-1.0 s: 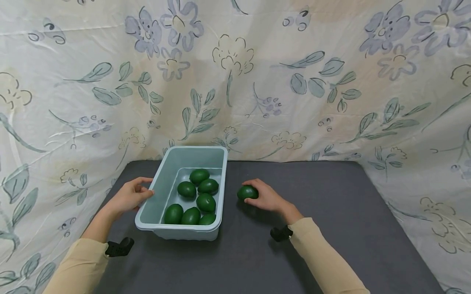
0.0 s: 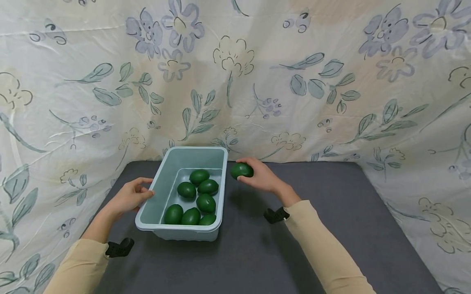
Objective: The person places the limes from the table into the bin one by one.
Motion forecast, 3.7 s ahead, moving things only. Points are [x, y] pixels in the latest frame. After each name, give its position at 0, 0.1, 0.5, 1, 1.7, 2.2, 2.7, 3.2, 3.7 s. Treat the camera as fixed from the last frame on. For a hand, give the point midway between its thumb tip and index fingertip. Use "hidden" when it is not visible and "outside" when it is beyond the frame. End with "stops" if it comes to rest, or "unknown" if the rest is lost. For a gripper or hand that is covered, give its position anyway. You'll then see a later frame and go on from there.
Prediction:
dark green lime: [242, 171] [241, 170] [233, 166] [218, 165] [196, 172] [188, 176] [182, 180] [191, 201] [191, 201]
right hand: [238, 171] [237, 169] [229, 165] [214, 164] [192, 171] [184, 175] [178, 178] [185, 174] [198, 173]

